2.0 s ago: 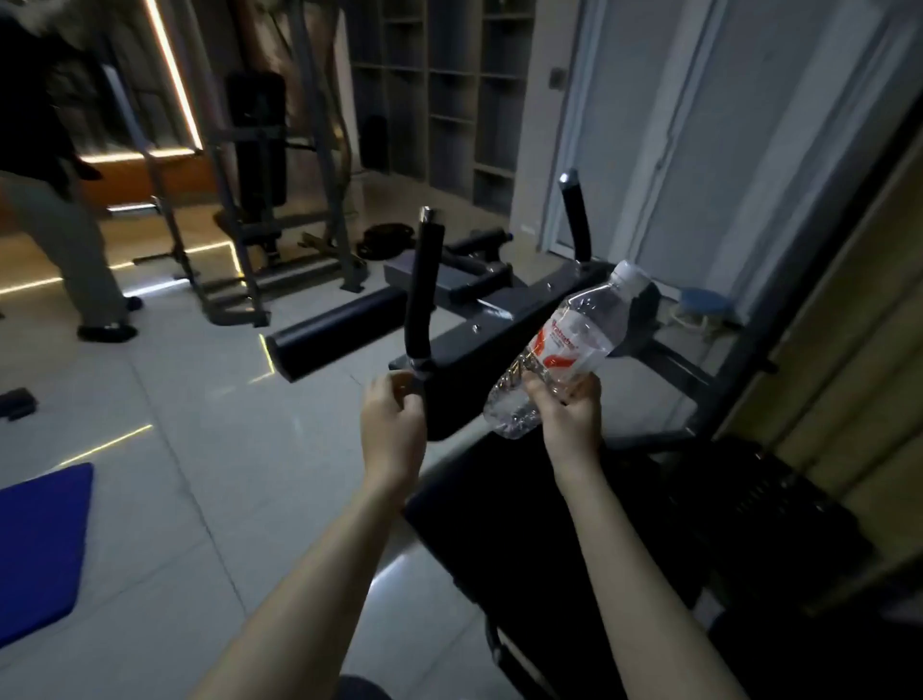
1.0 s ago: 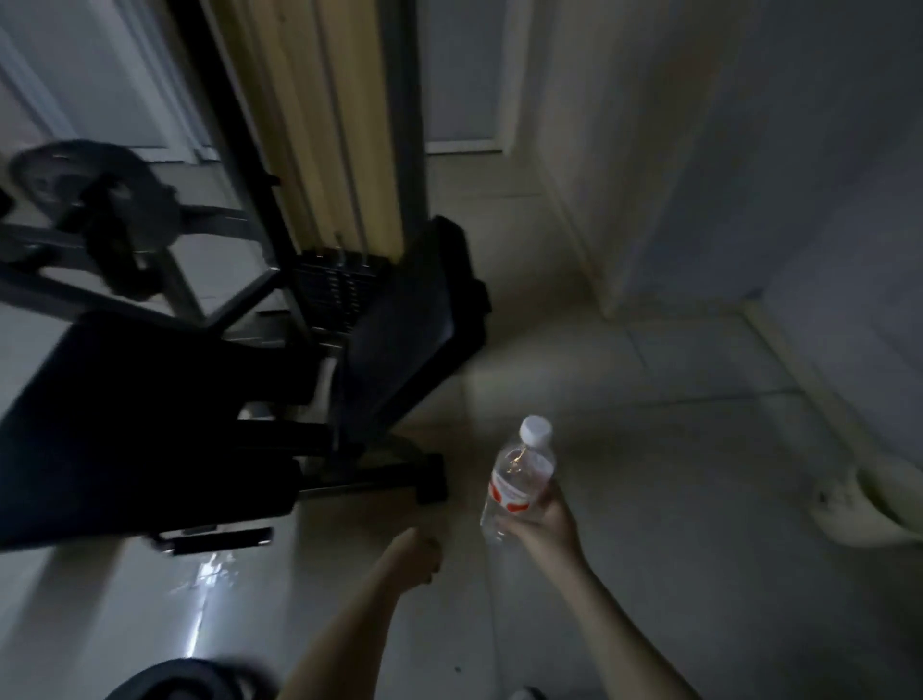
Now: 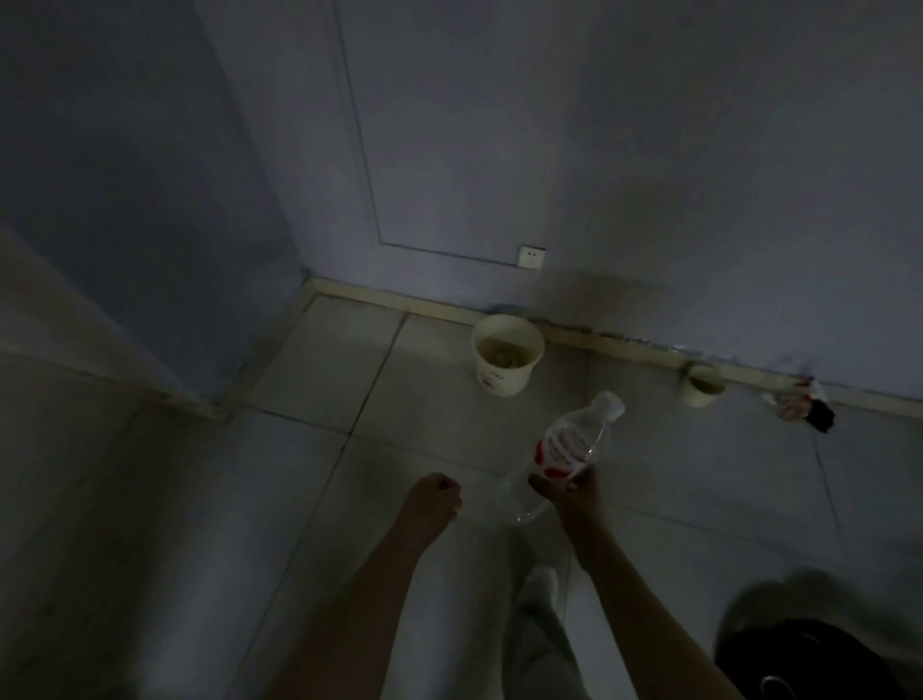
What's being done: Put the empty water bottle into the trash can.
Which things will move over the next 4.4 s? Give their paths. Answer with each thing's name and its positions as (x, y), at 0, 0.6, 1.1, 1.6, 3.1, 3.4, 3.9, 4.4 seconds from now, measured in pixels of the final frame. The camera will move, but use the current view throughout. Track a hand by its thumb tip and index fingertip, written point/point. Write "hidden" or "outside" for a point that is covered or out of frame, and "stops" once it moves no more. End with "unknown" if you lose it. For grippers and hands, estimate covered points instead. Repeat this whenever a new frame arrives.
clear bottle with white cap and red label: (562, 455) (603, 324) (585, 308) (579, 339) (565, 339) stops
left hand: (451, 497)/(455, 499) (529, 354)/(536, 360) unknown
right hand: (529, 485)/(551, 458) (585, 349)/(601, 332) (568, 322)/(583, 319) (568, 354)/(578, 345) (559, 368)/(571, 358) (574, 369)/(574, 365) (603, 324)/(599, 327) (681, 267)/(676, 265)

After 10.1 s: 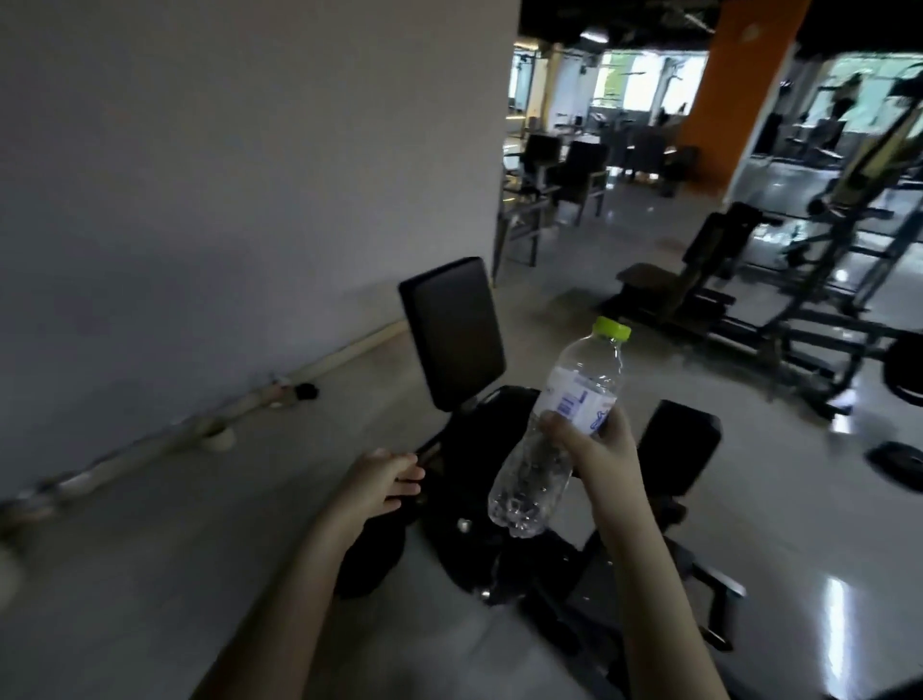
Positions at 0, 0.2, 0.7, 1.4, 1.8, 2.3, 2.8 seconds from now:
clear bottle with green cap: (560, 430) (368, 401) (171, 342) outside outside (29, 447) (65, 489)
left hand: (413, 458)/(420, 463) (256, 452)/(265, 461) (74, 411)/(85, 409) outside outside outside (33, 531)/(34, 522)
right hand: (544, 418)/(563, 400) (361, 394)/(386, 378) (166, 352)/(185, 331) outside outside (35, 467)/(52, 451) (66, 507)/(82, 489)

